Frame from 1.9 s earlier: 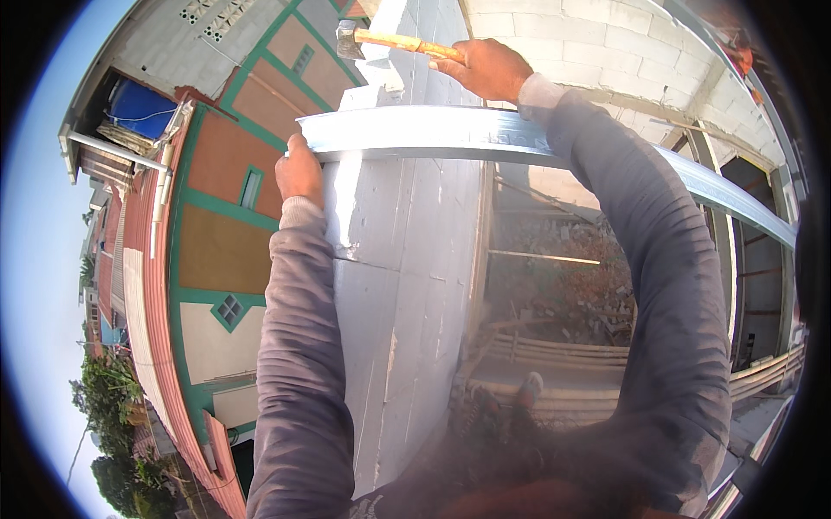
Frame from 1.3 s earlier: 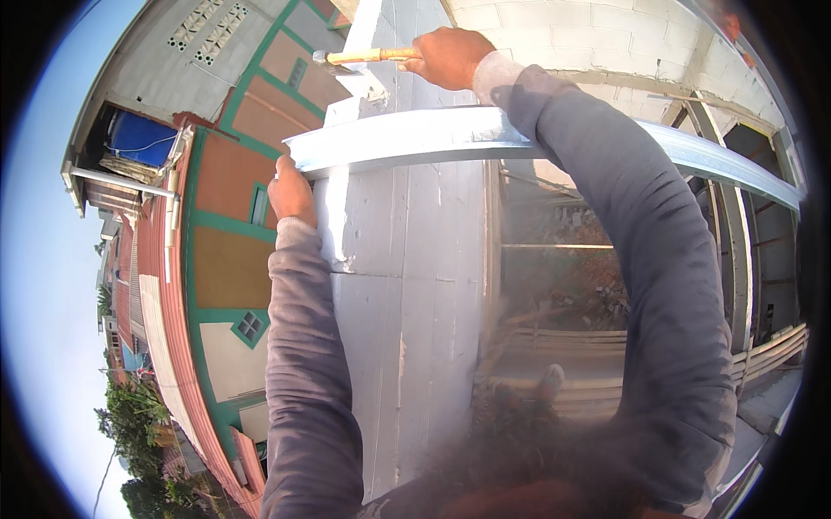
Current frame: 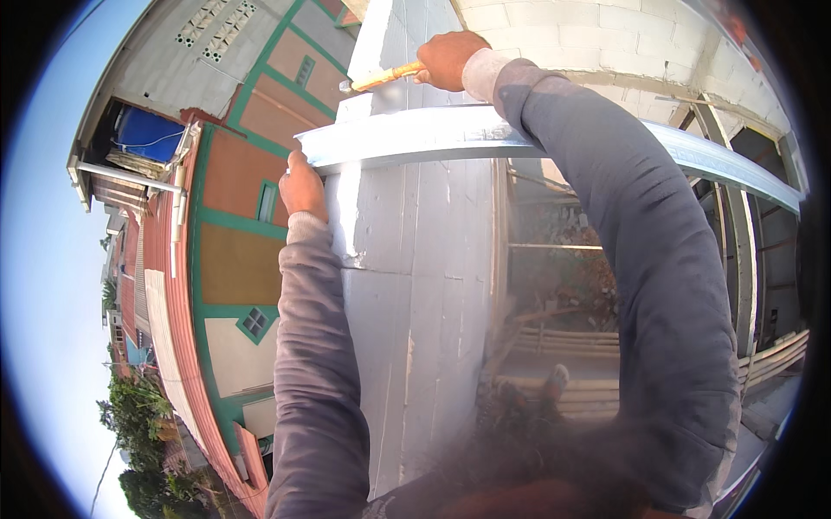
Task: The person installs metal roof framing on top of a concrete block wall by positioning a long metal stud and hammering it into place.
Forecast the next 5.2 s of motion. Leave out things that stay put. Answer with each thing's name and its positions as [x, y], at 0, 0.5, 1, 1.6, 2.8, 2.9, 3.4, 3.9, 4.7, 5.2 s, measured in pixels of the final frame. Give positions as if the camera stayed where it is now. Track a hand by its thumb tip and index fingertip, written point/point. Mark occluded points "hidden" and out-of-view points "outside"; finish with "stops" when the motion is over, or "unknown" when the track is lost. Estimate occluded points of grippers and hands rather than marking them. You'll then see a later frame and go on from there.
hatchet hammer with yellow wooden handle: [384, 77] [356, 55] [402, 76] [391, 47] [384, 75] [364, 65] [401, 83] [389, 77] [384, 63] [403, 61]
right hand: [412, 72]/[434, 61] [390, 75]/[425, 64] [428, 78]/[454, 68] [439, 73]/[460, 71] [424, 73]/[437, 63] [414, 75]/[429, 66] [430, 78]/[445, 68] [432, 76]/[447, 67] [434, 76]/[450, 68] [440, 65]/[457, 57]

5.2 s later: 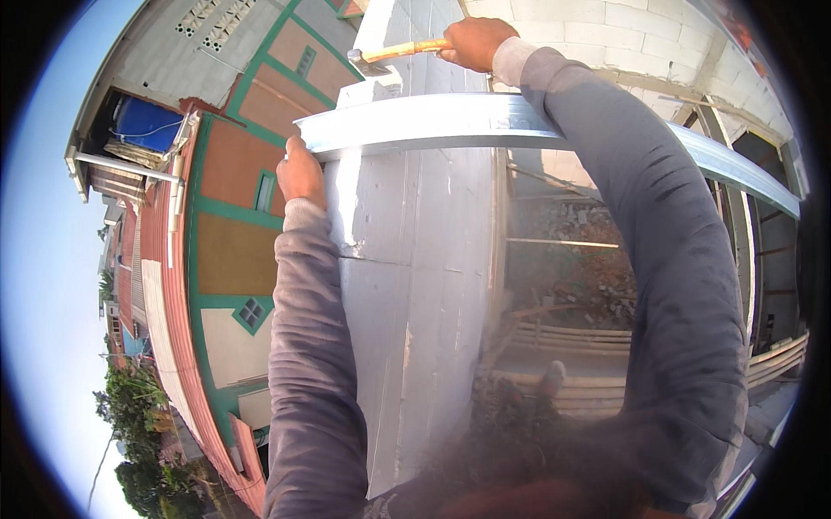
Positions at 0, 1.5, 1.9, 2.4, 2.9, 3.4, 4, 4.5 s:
hatchet hammer with yellow wooden handle: [400, 51] [408, 61] [394, 62] [381, 60] [407, 69] [373, 49] [377, 38] [385, 54]
right hand: [438, 55]/[456, 46] [441, 68]/[458, 63] [430, 68]/[445, 60] [434, 78]/[450, 69] [450, 73]/[467, 69] [434, 72]/[447, 64] [420, 68]/[438, 59] [420, 68]/[444, 54]

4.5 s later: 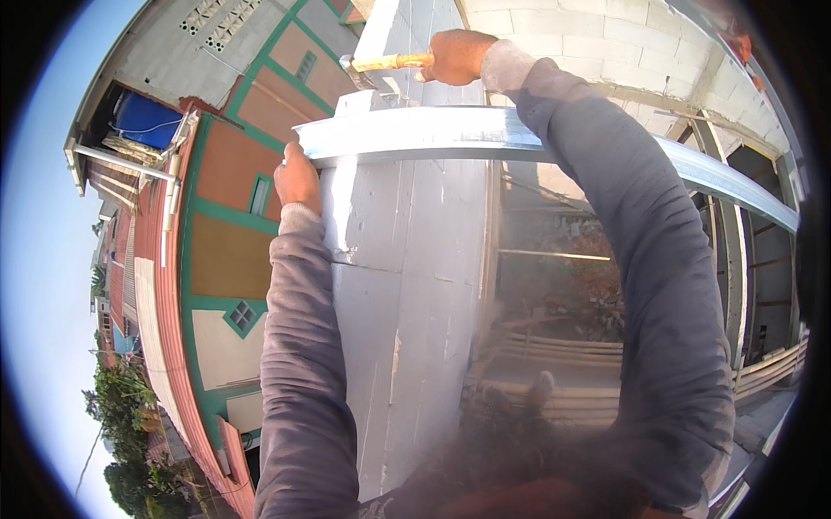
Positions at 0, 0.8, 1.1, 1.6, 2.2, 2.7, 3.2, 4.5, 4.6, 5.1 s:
hatchet hammer with yellow wooden handle: [388, 62] [460, 61] [628, 86] [530, 155] [542, 100] [530, 54] [521, 60] [509, 66] [526, 66] [667, 135]
long silver metal stud: [525, 134] [552, 134] [596, 140] [571, 134] [538, 115] [547, 75] [547, 83] [595, 101] [617, 110] [582, 98]
left hand: [293, 143]/[307, 159] [294, 141]/[309, 156] [297, 138]/[311, 152] [307, 131]/[315, 148] [299, 118]/[313, 141] [303, 123]/[313, 137] [314, 124]/[318, 135] [385, 97]/[358, 65] [386, 95]/[362, 65] [350, 72]/[329, 73]
right hand: [422, 78]/[446, 65] [497, 84]/[509, 80] [610, 156]/[607, 150] [579, 168]/[589, 124] [578, 129]/[589, 107] [567, 95]/[579, 77] [559, 96]/[565, 76] [544, 90]/[550, 67] [551, 90]/[560, 66] [637, 117]/[640, 120]

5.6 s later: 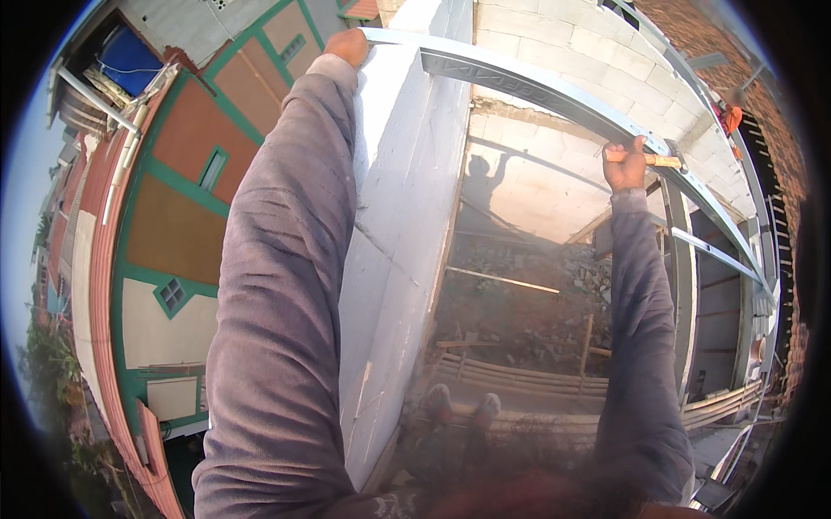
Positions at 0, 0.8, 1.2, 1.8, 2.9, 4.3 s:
hatchet hammer with yellow wooden handle: [651, 160] [656, 160] [656, 164] [638, 209] [477, 422] [524, 439]
long silver metal stud: [591, 112] [594, 111] [592, 109] [582, 108] [389, 38] [607, 105]
left hand: [362, 40]/[360, 41] [370, 27]/[363, 33] [375, 30]/[363, 33] [368, 25]/[359, 28] [338, 36]/[330, 27] [322, 9]/[329, 19]
right hand: [644, 137]/[627, 138] [643, 135]/[634, 134] [644, 138]/[632, 136] [612, 211]/[607, 210] [473, 436]/[477, 435] [511, 453]/[510, 455]

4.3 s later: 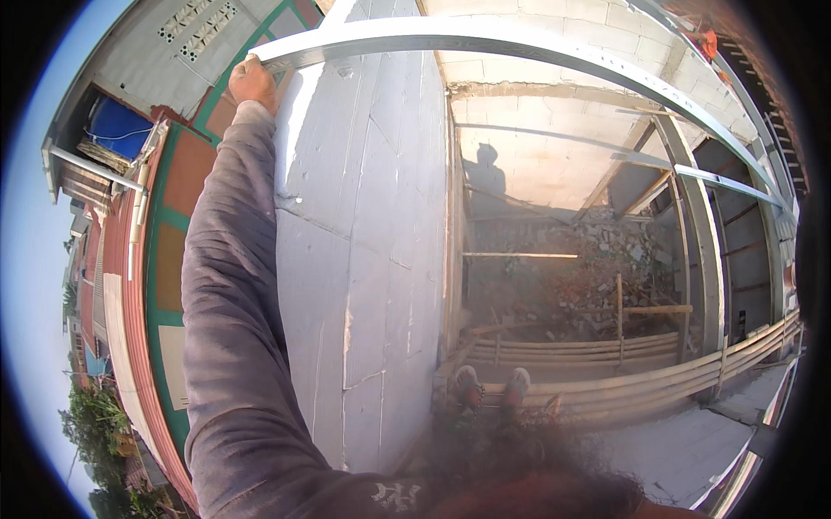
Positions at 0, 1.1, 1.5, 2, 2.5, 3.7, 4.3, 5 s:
hatchet hammer with yellow wooden handle: [556, 409] [565, 397] [568, 303] [361, 6] [348, 51] [327, 46] [352, 47] [371, 40]
long silver metal stud: [532, 47] [551, 96] [532, 98] [490, 88] [458, 86] [471, 103] [474, 102] [495, 93]
left hand: [251, 53]/[261, 58] [240, 124]/[253, 119] [272, 109]/[265, 127] [277, 111]/[259, 136] stops
right hand: [545, 425]/[544, 428] [555, 413]/[556, 413] [586, 344]/[581, 319] [401, 10]/[425, 18] [377, 39]/[393, 39] [361, 46]/[376, 43] [376, 45]/[394, 42] [398, 39]/[419, 44]

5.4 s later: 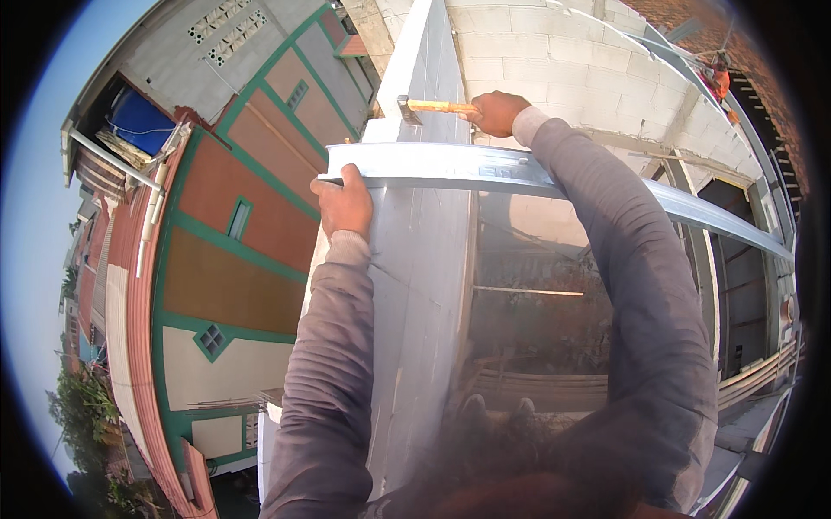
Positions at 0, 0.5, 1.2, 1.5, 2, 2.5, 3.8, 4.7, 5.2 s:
hatchet hammer with yellow wooden handle: [436, 106] [436, 104] [437, 110] [433, 113] [425, 95] [433, 115] [413, 97] [414, 114] [419, 90]
right hand: [463, 108]/[480, 113] [463, 111]/[480, 116] [463, 114]/[482, 117] [460, 114]/[478, 116] [459, 108]/[475, 110] [460, 114]/[478, 118] [445, 116]/[465, 115] [443, 118]/[465, 117] [448, 104]/[471, 106]

